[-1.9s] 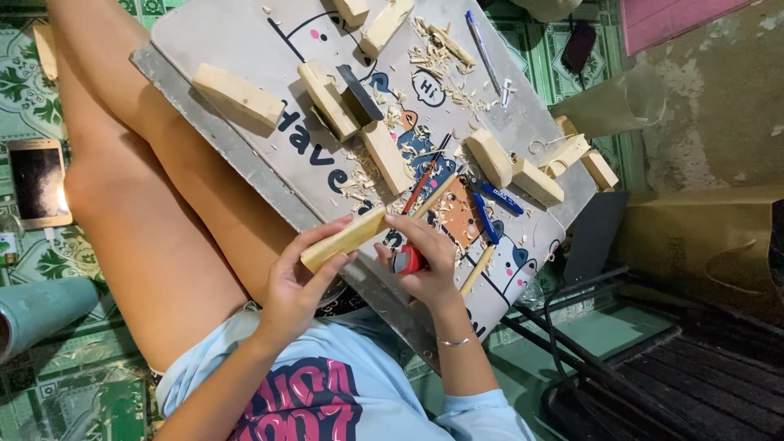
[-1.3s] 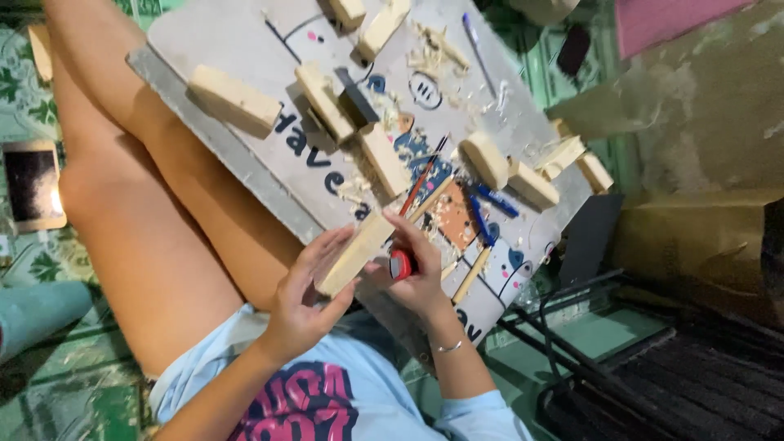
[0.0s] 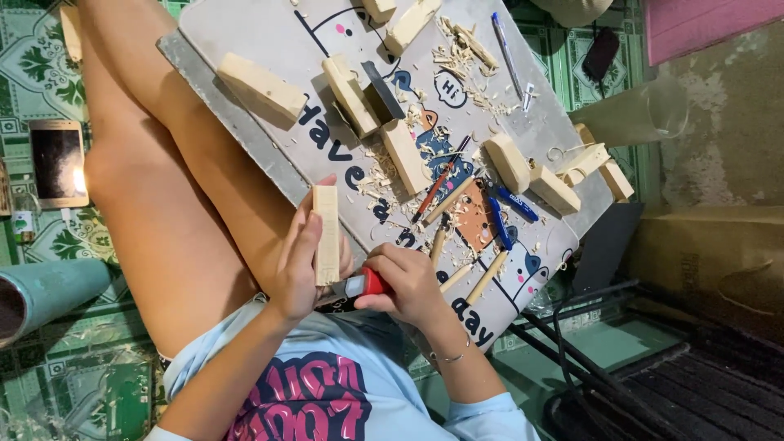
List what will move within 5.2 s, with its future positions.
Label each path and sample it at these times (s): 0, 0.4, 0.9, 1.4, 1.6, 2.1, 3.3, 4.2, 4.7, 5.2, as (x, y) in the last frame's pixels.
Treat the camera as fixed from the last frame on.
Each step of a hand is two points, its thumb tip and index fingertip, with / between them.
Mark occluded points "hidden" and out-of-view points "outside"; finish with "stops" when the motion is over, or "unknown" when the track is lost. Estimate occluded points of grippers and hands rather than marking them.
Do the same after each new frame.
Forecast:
pale wooden block with a yellow side: (326, 234) (339, 229) (328, 230) (336, 230) (338, 233) (344, 234) (348, 233) (348, 245) (358, 256) (347, 245)
red-handled utility knife: (366, 283) (365, 282) (365, 279) (364, 279) (368, 277) (371, 277) (380, 271) (375, 280) (395, 263) (375, 280)
left hand: (311, 216)/(330, 174) (316, 209)/(344, 185) (312, 209)/(331, 175) (317, 210)/(339, 171) (320, 213)/(341, 171) (318, 220)/(342, 175) (330, 219)/(349, 180) (329, 232)/(348, 187) (342, 242)/(358, 204) (328, 234)/(347, 191)
right hand: (348, 306)/(361, 268) (344, 303)/(361, 267) (344, 300)/(362, 266) (337, 298)/(362, 265) (343, 296)/(365, 264) (345, 295)/(370, 265) (359, 290)/(373, 262) (348, 297)/(373, 267) (376, 277)/(387, 255) (352, 300)/(372, 269)

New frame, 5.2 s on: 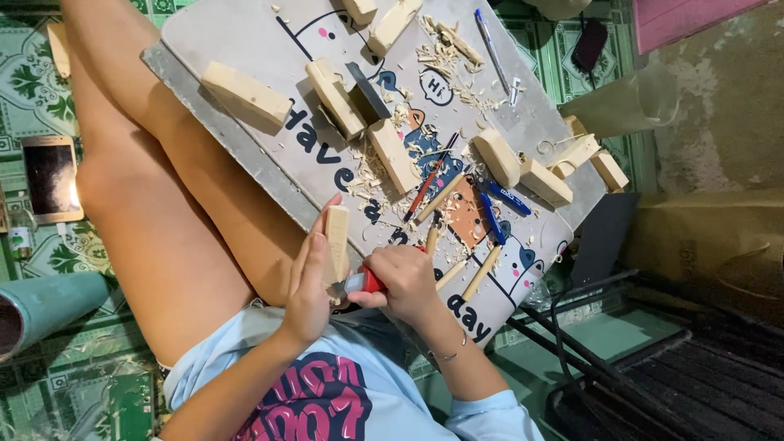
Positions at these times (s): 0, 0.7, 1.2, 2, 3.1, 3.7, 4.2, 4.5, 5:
pale wooden block with a yellow side: (337, 247) (346, 258) (345, 261) (345, 259) (355, 260) (344, 248) (356, 260) (358, 266) (365, 268)
red-handled utility knife: (368, 281) (373, 280) (387, 259) (374, 271) (391, 262) (369, 279) (382, 280) (384, 276) (393, 266)
left hand: (317, 237)/(334, 193) (327, 249)/(344, 204) (324, 246)/(343, 204) (323, 246)/(341, 206) (336, 249)/(342, 211) (322, 241)/(335, 210) (332, 250)/(345, 220) (334, 251)/(350, 222) (339, 253)/(361, 227)
right hand: (345, 302)/(365, 270) (349, 304)/(370, 267) (369, 273)/(379, 251) (379, 264)/(374, 260) (404, 253)/(388, 257) (381, 266)/(372, 272) (387, 272)/(382, 271) (394, 268)/(384, 269) (410, 259)/(391, 260)

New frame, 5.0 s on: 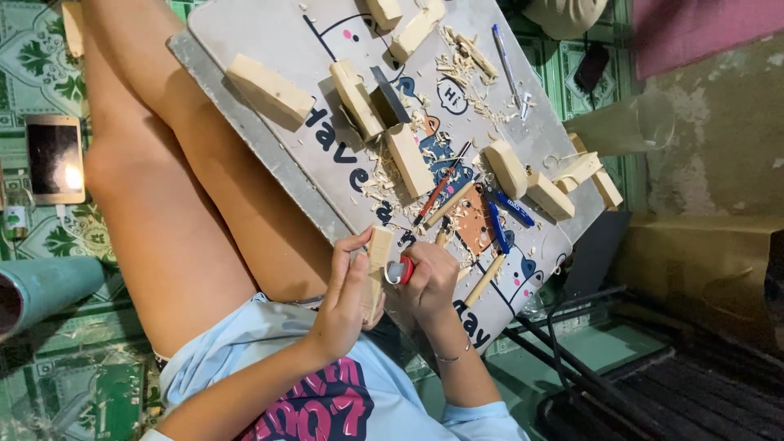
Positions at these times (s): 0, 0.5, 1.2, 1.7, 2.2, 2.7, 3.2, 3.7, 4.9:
pale wooden block with a yellow side: (377, 269) (401, 299) (343, 241) (371, 271) (341, 241) (343, 242) (351, 250) (368, 261) (373, 267)
red-handled utility knife: (403, 269) (467, 217) (379, 284) (403, 253) (375, 288) (380, 284) (381, 287) (393, 253) (422, 263)
left hand: (353, 253)/(375, 229) (389, 290)/(405, 265) (318, 223)/(322, 191) (345, 245)/(363, 216) (322, 221)/(331, 192) (331, 228)/(334, 195) (333, 238)/(340, 203) (345, 241)/(354, 221) (372, 267)/(370, 236)
right hand: (422, 263)/(400, 263) (489, 211)/(457, 232) (388, 269)/(380, 276) (415, 246)/(403, 249) (387, 273)/(378, 283) (392, 270)/(381, 280) (387, 277)/(381, 279) (407, 244)/(397, 257) (409, 253)/(400, 237)

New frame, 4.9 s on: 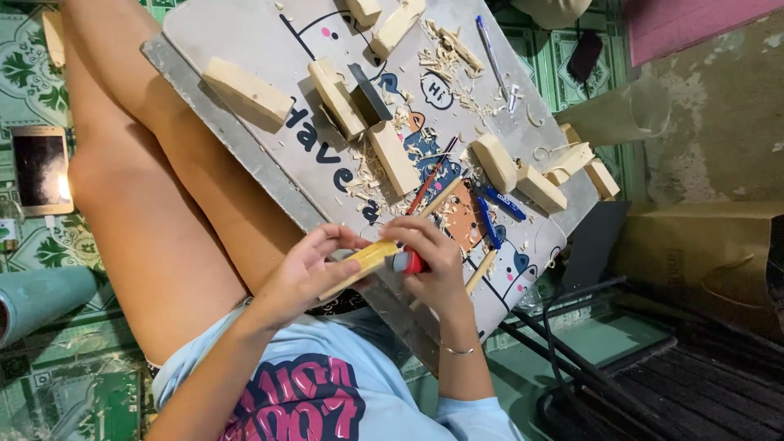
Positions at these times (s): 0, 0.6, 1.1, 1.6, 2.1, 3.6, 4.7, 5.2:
pale wooden block with a yellow side: (359, 266) (330, 255) (342, 255) (350, 263) (354, 266) (361, 294) (349, 269) (350, 276)
red-handled utility knife: (408, 261) (366, 268) (372, 268) (380, 265) (386, 260) (493, 210) (388, 255) (389, 254)
left hand: (357, 266)/(356, 236) (320, 232)/(332, 219) (327, 240)/(348, 208) (335, 247)/(355, 216) (340, 247)/(363, 219) (353, 291)/(366, 275) (341, 260)/(354, 225) (344, 269)/(354, 228)
right hand: (396, 251)/(384, 235) (369, 258)/(369, 266) (381, 259)/(376, 262) (393, 256)/(383, 260) (401, 253)/(390, 257) (515, 207)/(485, 207) (405, 243)/(390, 259) (406, 244)/(393, 257)

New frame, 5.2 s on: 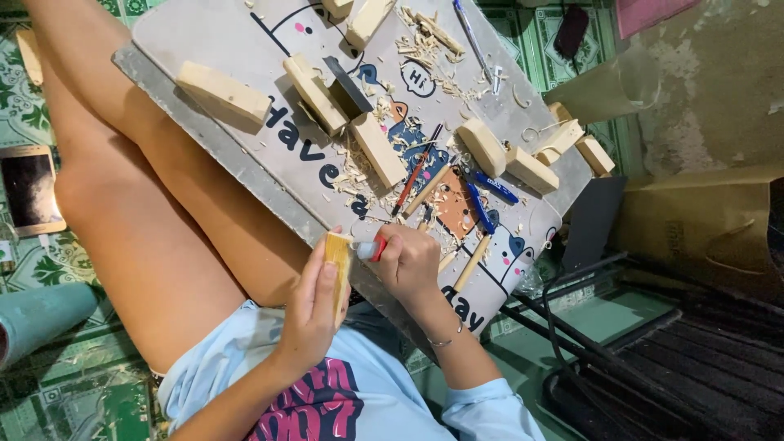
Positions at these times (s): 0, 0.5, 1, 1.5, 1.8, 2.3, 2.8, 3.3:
pale wooden block with a yellow side: (337, 273) (332, 262) (323, 253) (379, 299) (328, 259) (324, 252) (334, 262) (340, 272)
red-handled utility knife: (376, 247) (366, 255) (359, 267) (395, 221) (373, 255) (363, 269) (371, 257) (409, 227)
left hand: (330, 266)/(338, 225) (317, 247)/(333, 214) (308, 237)/(323, 201) (370, 296)/(384, 253) (316, 244)/(329, 208) (307, 241)/(319, 201) (322, 254)/(331, 216) (327, 254)/(342, 231)
right hand: (392, 236)/(381, 250) (375, 238)/(375, 259) (369, 248)/(371, 266) (412, 211)/(397, 221) (384, 236)/(379, 257) (370, 252)/(372, 264) (385, 245)/(379, 258) (431, 218)/(411, 239)

